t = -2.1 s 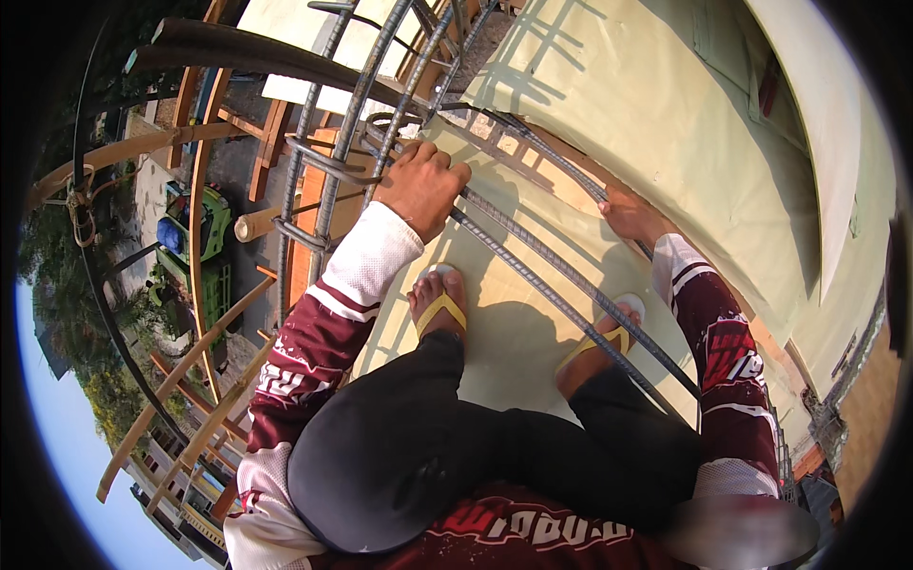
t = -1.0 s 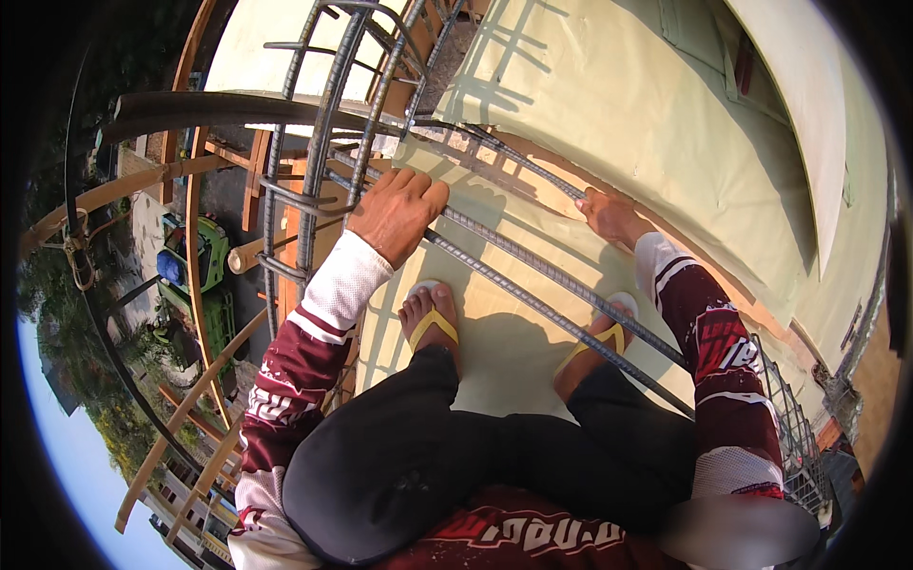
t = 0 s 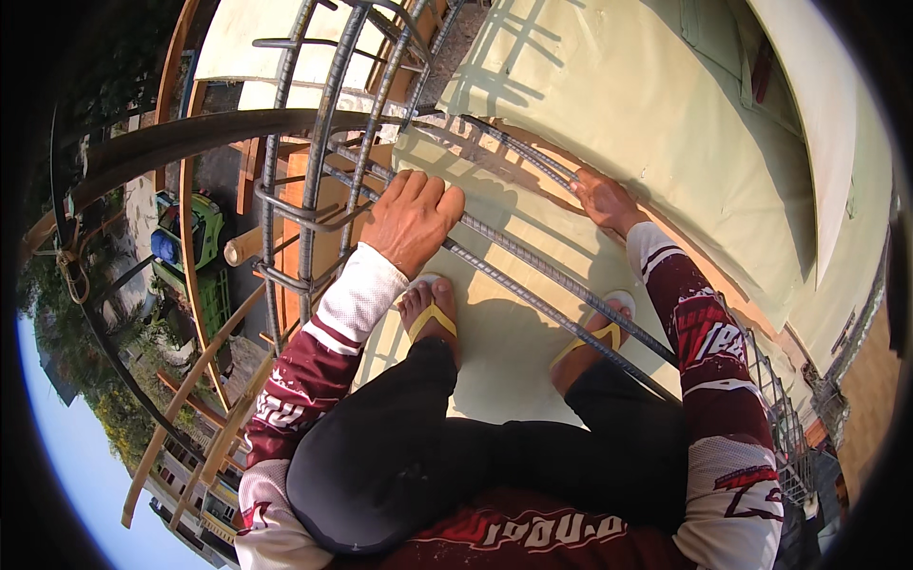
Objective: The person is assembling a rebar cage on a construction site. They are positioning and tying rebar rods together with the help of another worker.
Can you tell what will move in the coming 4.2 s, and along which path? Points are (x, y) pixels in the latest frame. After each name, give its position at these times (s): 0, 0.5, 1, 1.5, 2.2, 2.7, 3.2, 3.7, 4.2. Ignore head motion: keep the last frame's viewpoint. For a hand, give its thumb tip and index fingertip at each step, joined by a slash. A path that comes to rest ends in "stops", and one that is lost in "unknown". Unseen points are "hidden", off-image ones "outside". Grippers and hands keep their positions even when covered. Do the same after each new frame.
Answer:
long steel rebar cage with hooked ends: (556, 274) (553, 260) (552, 261) (547, 260) (541, 256) (561, 248) (560, 229) (587, 271) (605, 274)
left hand: (438, 214)/(439, 206) (432, 206)/(435, 199) (431, 203)/(436, 191) (418, 196)/(420, 188) (410, 190)/(409, 188) (414, 180)/(419, 159) (475, 201)/(476, 191) (477, 174)/(477, 165) (486, 198)/(504, 185)
right hand: (576, 185)/(584, 190) (564, 178)/(569, 181) (561, 178)/(565, 185) (561, 179)/(568, 176) (561, 172)/(567, 163) (542, 175)/(551, 171) (513, 148)/(520, 137) (545, 223)/(560, 258) (583, 258)/(593, 272)

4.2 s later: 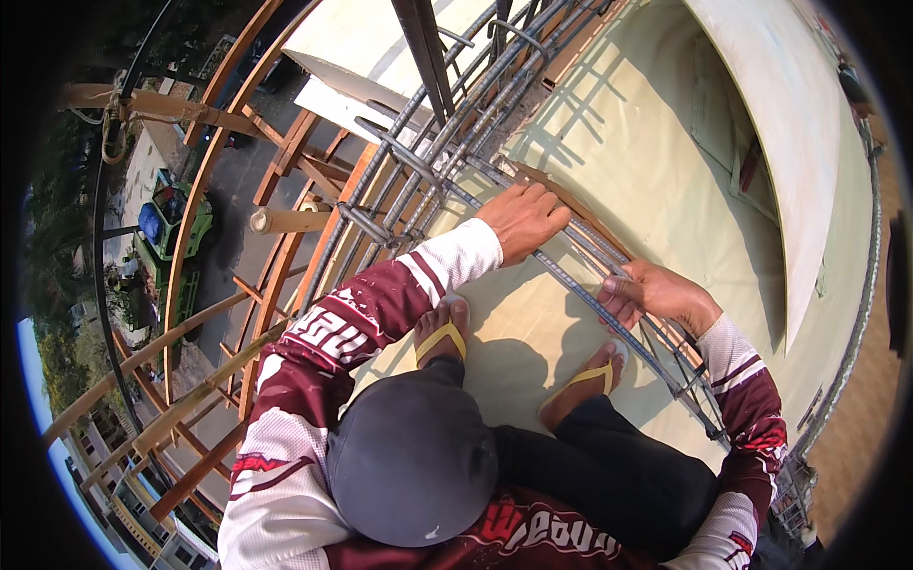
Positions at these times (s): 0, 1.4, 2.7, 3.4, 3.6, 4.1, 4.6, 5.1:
long steel rebar cage with hooked ends: (621, 299) (708, 360) (672, 331) (634, 287) (629, 296) (595, 306) (666, 367) (668, 357)
left hand: (531, 227)/(550, 218) (549, 248)/(575, 240) (495, 218)/(506, 201) (509, 227)/(522, 211) (503, 232)/(512, 220) (498, 241)/(505, 226) (484, 229)/(478, 213) (492, 235)/(493, 218)
right hand: (606, 282)/(607, 302) (598, 329)/(628, 267) (608, 326)/(626, 286) (616, 327)/(632, 299) (609, 261)/(611, 265) (561, 242)/(559, 209) (535, 235)/(532, 203) (536, 236)/(534, 202)

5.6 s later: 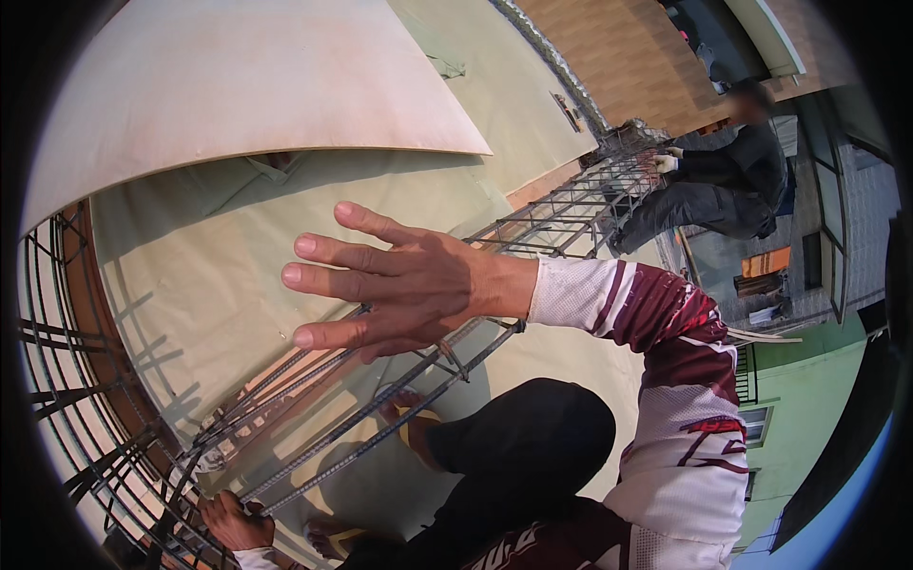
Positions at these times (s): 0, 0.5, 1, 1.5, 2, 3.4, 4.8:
long steel rebar cage with hooked ends: (428, 328) (418, 333) (416, 335) (413, 338) (403, 364) (315, 435) (317, 434)
left hand: (248, 509)/(233, 506) (239, 510)/(226, 505) (237, 509)/(224, 504) (238, 510)/(224, 504) (262, 504)/(247, 499) (288, 458)/(282, 459) (232, 474)/(247, 470)
right hand: (380, 350)/(326, 330) (648, 213)/(657, 181) (549, 267)/(551, 226) (445, 348)/(439, 311) (407, 377)/(422, 371) (316, 448)/(332, 449) (331, 433)/(338, 432)

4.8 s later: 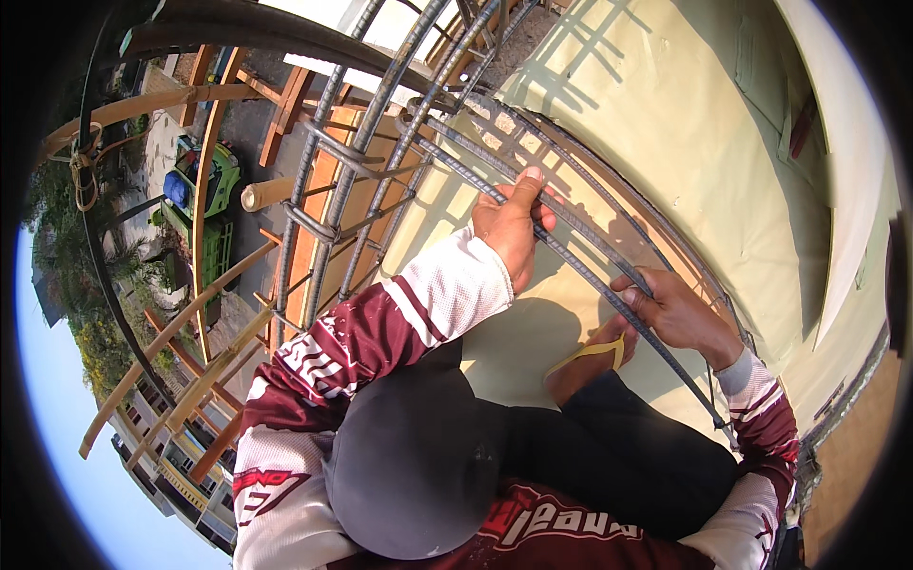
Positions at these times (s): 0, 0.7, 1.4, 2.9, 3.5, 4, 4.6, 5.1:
long steel rebar cage with hooked ends: (628, 278) (629, 276) (611, 266) (687, 358) (616, 276) (616, 262) (643, 287) (666, 301)
left hand: (531, 170)/(538, 188) (502, 151)/(508, 164) (505, 146)/(510, 162) (458, 150)/(457, 173) (546, 178)/(564, 214) (550, 163)/(571, 185) (536, 172)/(570, 196) (591, 164)/(612, 177)
right hand: (626, 290)/(620, 293) (630, 310)/(624, 304) (573, 174)/(570, 144) (540, 161)/(551, 130) (622, 200)/(618, 172) (599, 225)/(594, 187) (615, 209)/(609, 168) (714, 319)/(676, 316)

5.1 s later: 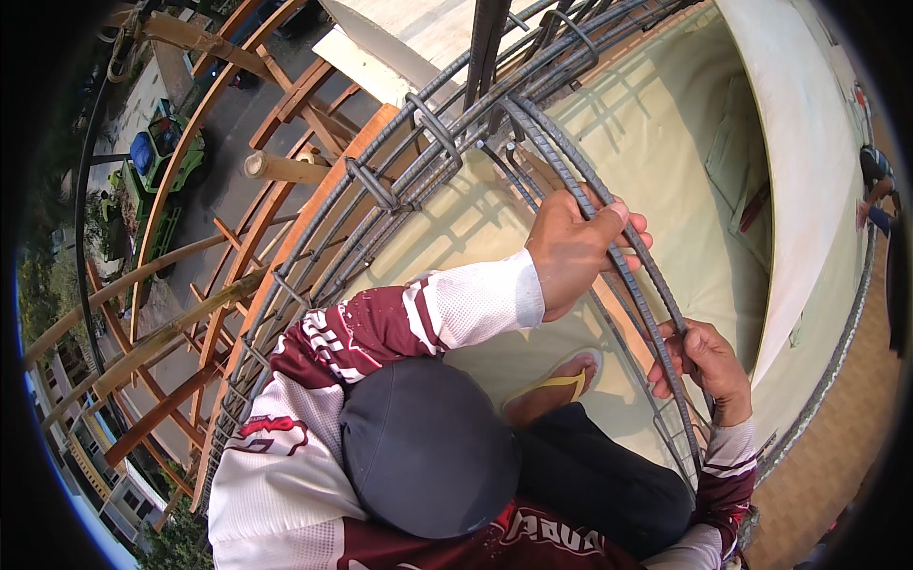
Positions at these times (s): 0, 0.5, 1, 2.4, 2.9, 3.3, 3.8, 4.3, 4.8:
long steel rebar cage with hooked ends: (656, 313) (663, 320) (627, 322) (607, 330) (629, 332) (613, 338) (579, 318) (569, 311) (583, 299)
left hand: (626, 202)/(631, 216) (578, 238)/(578, 214) (593, 175)/(578, 176) (574, 184)/(572, 185) (549, 216)/(554, 219) (537, 210)/(534, 223) (540, 218)/(541, 223) (538, 230)/(538, 236) (563, 234)/(550, 237)
right hand: (689, 330)/(651, 337) (665, 354)/(653, 337) (632, 370)/(627, 357) (609, 372)/(614, 350) (607, 365)/(612, 341) (588, 245)/(585, 250) (477, 174)/(451, 187) (469, 167)/(460, 160) (497, 164)/(474, 158)

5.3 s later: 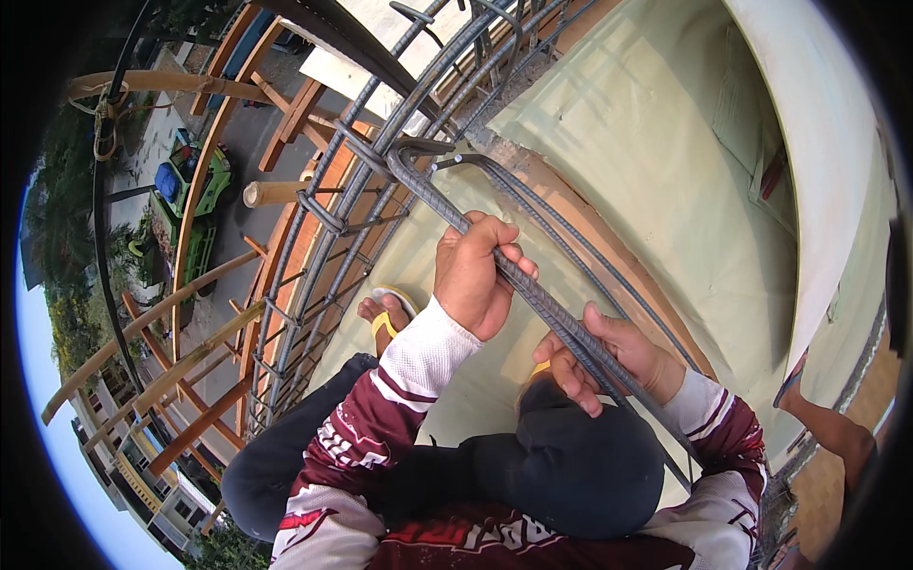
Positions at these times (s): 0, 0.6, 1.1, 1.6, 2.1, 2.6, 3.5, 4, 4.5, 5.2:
long steel rebar cage with hooked ends: (585, 328) (608, 339) (588, 311) (604, 304) (612, 313) (627, 304) (639, 328) (619, 354) (608, 323) (605, 328)
left hand: (508, 221)/(495, 231) (542, 189)/(528, 208) (564, 159)/(561, 168) (595, 134)/(596, 147) (592, 136)/(594, 150) (580, 135)/(583, 150) (483, 171)/(490, 203) (488, 175)/(506, 184) (505, 183)/(520, 175) (566, 246)/(573, 249)
right hand: (596, 296)/(549, 361) (570, 297)/(561, 353) (564, 313)/(570, 364) (566, 324)/(576, 364) (561, 320)/(576, 358) (574, 292)/(582, 339) (571, 296)/(575, 338) (569, 289)/(568, 326) (548, 313)/(573, 334) (552, 310)/(552, 318)

